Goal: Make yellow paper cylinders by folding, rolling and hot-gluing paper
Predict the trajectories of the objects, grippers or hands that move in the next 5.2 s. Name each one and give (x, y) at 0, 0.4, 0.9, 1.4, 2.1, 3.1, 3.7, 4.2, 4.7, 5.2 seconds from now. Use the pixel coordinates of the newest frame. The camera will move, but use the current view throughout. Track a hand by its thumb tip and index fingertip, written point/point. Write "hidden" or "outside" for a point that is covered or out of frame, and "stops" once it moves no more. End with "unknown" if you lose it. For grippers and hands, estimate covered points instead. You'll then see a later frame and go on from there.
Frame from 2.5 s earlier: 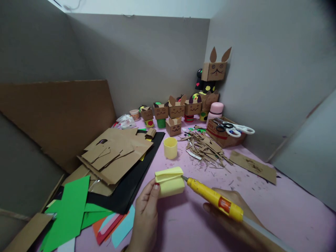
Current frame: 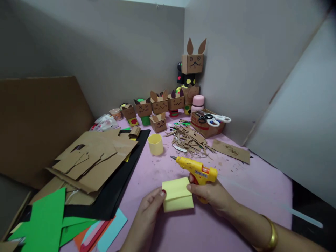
rolled yellow paper tube: (177, 195) (176, 193) (142, 172) (155, 177) (176, 190) (173, 203) (174, 201) (173, 203) (173, 204) (174, 206)
yellow hot glue gun: (197, 172) (198, 173) (209, 167) (202, 173) (200, 170) (194, 174) (193, 176) stops
left hand: (168, 191)/(176, 183) (168, 191)/(178, 187) (135, 175)/(135, 172) (147, 179)/(152, 172) (168, 189)/(175, 179) (175, 195)/(181, 185) (178, 196)/(184, 188) (178, 198)/(185, 192) (178, 200)/(184, 190) (180, 202)/(185, 195)
right hand: (187, 187)/(191, 182) (186, 185)/(192, 185) (194, 172)/(197, 174) (190, 183)/(192, 184) (188, 185)/(192, 180) (185, 191)/(189, 187) (186, 196)/(188, 190) (186, 198)/(185, 191) unknown

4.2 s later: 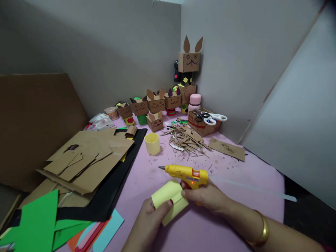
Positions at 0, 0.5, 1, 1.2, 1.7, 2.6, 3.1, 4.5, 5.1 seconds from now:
rolled yellow paper tube: (170, 202) (170, 203) (171, 205) (171, 206) (174, 207) (175, 207) (176, 206) (170, 197) (161, 184)
yellow hot glue gun: (188, 176) (189, 176) (189, 177) (190, 176) (192, 174) (192, 171) (192, 170) (197, 171) (188, 203)
left hand: (175, 197)/(182, 191) (175, 200)/(181, 189) (177, 201)/(182, 194) (176, 202)/(181, 193) (171, 201)/(180, 193) (171, 203)/(181, 193) (171, 201)/(179, 192) (161, 189)/(169, 186) (148, 183)/(157, 180)

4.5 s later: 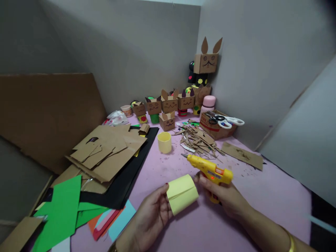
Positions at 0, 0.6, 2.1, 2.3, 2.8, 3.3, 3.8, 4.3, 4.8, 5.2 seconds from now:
rolled yellow paper tube: (182, 195) (173, 181) (173, 179) (174, 181) (173, 181) (174, 182) (175, 185) (176, 186) (174, 183) (173, 182)
yellow hot glue gun: (211, 172) (200, 203) (199, 201) (198, 202) (198, 200) (197, 198) (198, 197) (200, 193) stops
left hand: (173, 185)/(181, 184) (160, 178)/(170, 176) (160, 179)/(171, 175) (162, 179)/(173, 175) (161, 178)/(171, 174) (161, 179)/(171, 175) (162, 181)/(172, 176) (164, 184)/(173, 178) (162, 181)/(171, 175) (161, 182)/(170, 177)
right hand: (200, 181)/(200, 182) (191, 220)/(201, 217) (190, 214)/(202, 213) (189, 215)/(201, 214) (190, 213)/(200, 212) (191, 213)/(200, 211) (190, 211)/(197, 211) (191, 207)/(189, 203) (190, 206)/(192, 206) (191, 207)/(203, 210)

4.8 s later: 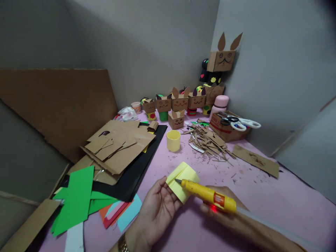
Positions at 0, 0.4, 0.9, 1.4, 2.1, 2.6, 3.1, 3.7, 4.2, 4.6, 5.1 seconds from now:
yellow hot glue gun: (209, 195) (209, 195) (211, 192) (209, 194) (210, 191) (205, 200) (206, 196) (205, 200) (218, 192) (225, 174) (241, 159)
left hand: (170, 178)/(180, 173) (170, 179)/(179, 175) (170, 178)/(178, 174) (170, 178)/(178, 175) (171, 178)/(178, 175) (171, 178)/(180, 175) (171, 179)/(179, 175) (171, 178)/(179, 175) (171, 179)/(175, 175) (181, 183)/(186, 179) (182, 182)/(185, 178)
right hand: (200, 206)/(201, 206) (200, 207)/(213, 211) (200, 201)/(211, 206) (199, 206)/(212, 208) (200, 201)/(211, 205) (197, 211)/(208, 212) (197, 206)/(210, 209) (197, 210)/(209, 211) (204, 202)/(213, 206) (210, 181)/(212, 182) (243, 166)/(241, 158)

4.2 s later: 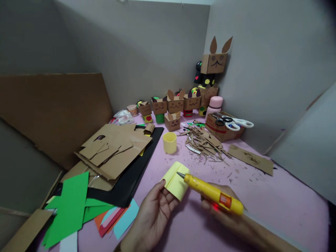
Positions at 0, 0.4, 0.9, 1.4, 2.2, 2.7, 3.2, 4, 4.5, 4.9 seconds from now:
rolled yellow paper tube: (176, 181) (182, 186) (181, 184) (183, 187) (190, 198) (190, 200) (188, 193) (186, 187) (189, 188) (190, 190)
yellow hot glue gun: (214, 194) (220, 174) (235, 159) (238, 164) (244, 174) stops
left hand: (168, 182)/(172, 178) (177, 186)/(182, 182) (179, 185)/(181, 181) (175, 188)/(180, 184) (190, 201)/(199, 200) (187, 203)/(193, 195) (179, 191)/(189, 189) (177, 190)/(181, 196) (178, 190)/(190, 191) (178, 189)/(190, 190)
right hand: (200, 204)/(210, 208) (205, 182)/(208, 183) (238, 166)/(236, 158) unknown

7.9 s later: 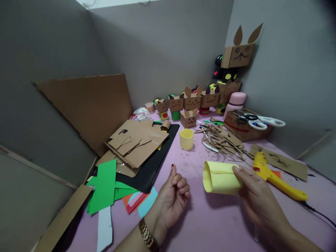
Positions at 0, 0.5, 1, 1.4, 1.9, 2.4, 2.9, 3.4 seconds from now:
rolled yellow paper tube: (223, 178) (222, 179) (221, 180) (218, 180) (205, 184) (202, 184) (208, 179) (211, 175)
left hand: (172, 168)/(175, 184) (170, 170)/(176, 191) (173, 171)/(178, 194) (175, 166)/(196, 176) (203, 183)/(204, 179) (202, 183)/(198, 176) (196, 174)/(201, 170) (200, 182)/(201, 189)
right hand: (231, 168)/(232, 172) (229, 169)/(228, 170) (228, 169)/(227, 172) (226, 169)/(222, 171) (210, 186)/(201, 183) (210, 183)/(199, 181) (219, 174)/(207, 176) (221, 171)/(210, 170)

